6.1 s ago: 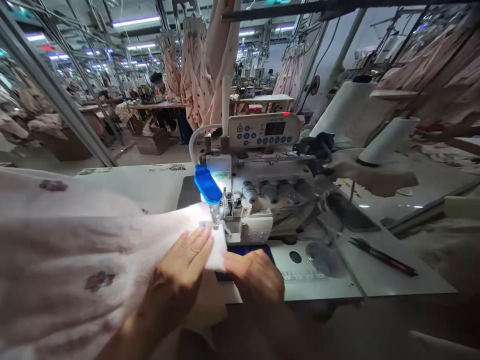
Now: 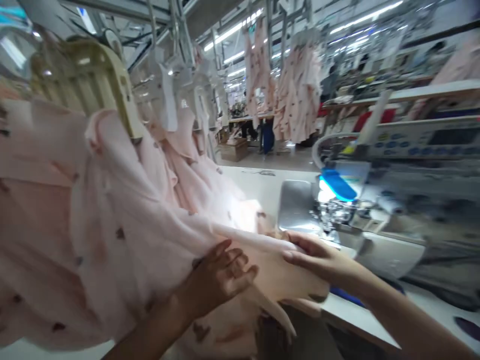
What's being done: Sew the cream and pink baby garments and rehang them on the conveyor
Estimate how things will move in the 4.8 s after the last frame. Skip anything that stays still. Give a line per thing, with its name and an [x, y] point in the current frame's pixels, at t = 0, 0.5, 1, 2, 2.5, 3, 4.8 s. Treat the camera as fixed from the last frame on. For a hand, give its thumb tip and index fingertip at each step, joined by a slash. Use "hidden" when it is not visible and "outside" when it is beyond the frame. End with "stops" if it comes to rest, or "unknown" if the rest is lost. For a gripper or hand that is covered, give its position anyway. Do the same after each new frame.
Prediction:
pink bear-print baby garment: [143, 250] [188, 220] [199, 227] [211, 220] [209, 229] [204, 235] [212, 230]
left hand: [233, 278]/[239, 278] [308, 224]/[303, 231] [326, 244]/[327, 252] [309, 214]/[297, 218] [324, 271]/[339, 269] [330, 297]/[351, 299] [304, 250]/[331, 240]
right hand: [281, 252]/[289, 255] [344, 235]/[347, 239] [375, 289]/[337, 244] [344, 237]/[333, 223] [337, 267]/[335, 255] [343, 308]/[360, 337] [369, 273]/[349, 258]

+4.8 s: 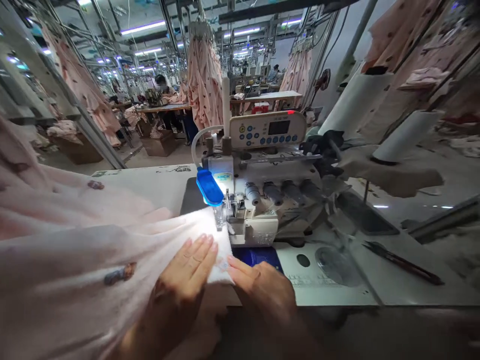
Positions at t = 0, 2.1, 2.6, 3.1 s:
pink bear-print baby garment: [101, 280] [70, 260] [79, 235] hidden

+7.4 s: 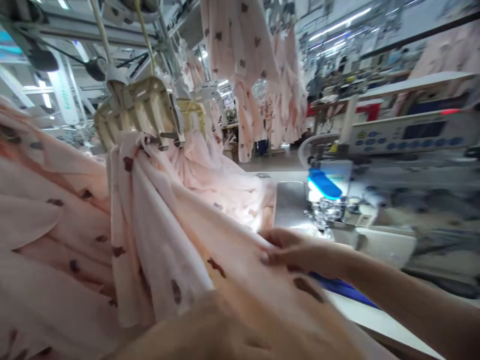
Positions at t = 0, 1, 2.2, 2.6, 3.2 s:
pink bear-print baby garment: [195, 260] [221, 219] [236, 219] [237, 227] [236, 227]
left hand: outside/[263, 355] [312, 236]/[308, 249] [318, 268]/[334, 266] [327, 286]/[342, 279] unknown
right hand: [262, 259]/[264, 255] [334, 253]/[317, 259] [329, 260]/[332, 252] [336, 290]/[345, 309] [364, 296]/[348, 284]

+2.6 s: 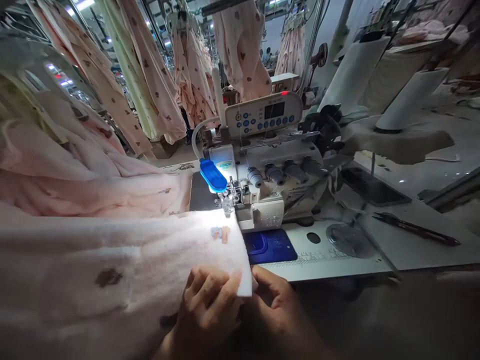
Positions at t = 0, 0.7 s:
right hand: [238, 290]/[248, 303] [257, 286]/[244, 281]

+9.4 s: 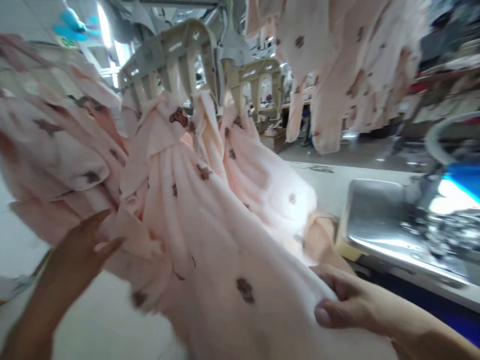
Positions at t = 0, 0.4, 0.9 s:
pink bear-print baby garment: [221, 250] [222, 211] [258, 210]
right hand: [316, 320]/[294, 300] [386, 319]/[383, 319] outside

